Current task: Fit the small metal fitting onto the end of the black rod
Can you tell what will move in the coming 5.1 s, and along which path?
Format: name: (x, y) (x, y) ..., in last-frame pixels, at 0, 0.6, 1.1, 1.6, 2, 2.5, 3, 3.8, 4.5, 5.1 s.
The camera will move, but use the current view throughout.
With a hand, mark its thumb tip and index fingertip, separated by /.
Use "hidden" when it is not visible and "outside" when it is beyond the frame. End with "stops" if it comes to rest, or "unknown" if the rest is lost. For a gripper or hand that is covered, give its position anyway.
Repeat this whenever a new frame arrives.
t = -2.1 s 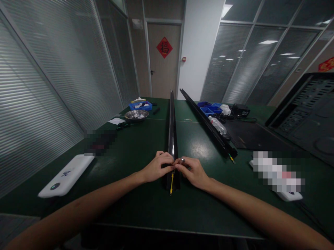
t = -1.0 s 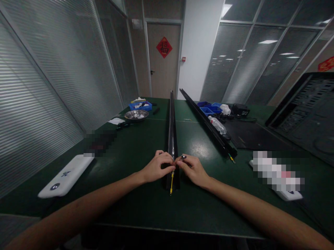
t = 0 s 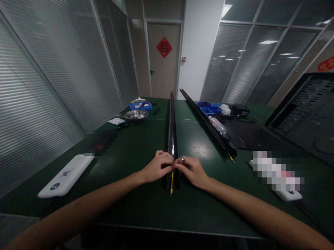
left hand: (177, 167)/(176, 171) (177, 167)/(176, 170) (176, 168)/(175, 171) (176, 168)/(174, 171) (176, 166)/(176, 171) (171, 156)/(170, 161) (162, 152)/(156, 166) (163, 160)/(172, 159) (168, 160)/(176, 154) (165, 151)/(172, 149)
right hand: (176, 165)/(174, 168) (176, 164)/(174, 167) (176, 164)/(174, 167) (177, 162)/(173, 166) (176, 164)/(175, 168) (178, 161)/(176, 164) (177, 161)/(176, 165) (177, 162)/(176, 166) (177, 161)/(176, 165) (180, 159)/(177, 163)

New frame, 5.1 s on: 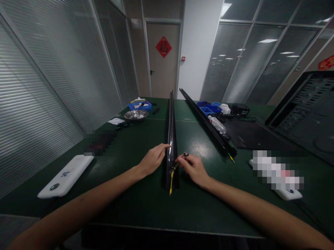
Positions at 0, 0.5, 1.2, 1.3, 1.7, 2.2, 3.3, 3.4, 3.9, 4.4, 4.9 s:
left hand: (164, 151)/(172, 149) (173, 167)/(176, 166) (175, 167)/(174, 169) stops
right hand: (179, 159)/(176, 163) (177, 160)/(175, 165) (176, 163)/(174, 167) (175, 164)/(174, 166) (176, 162)/(173, 165) (176, 162)/(173, 166) (175, 165)/(173, 167) (176, 163)/(173, 166) (175, 165)/(174, 167) (175, 163)/(173, 166) (177, 162)/(172, 165)

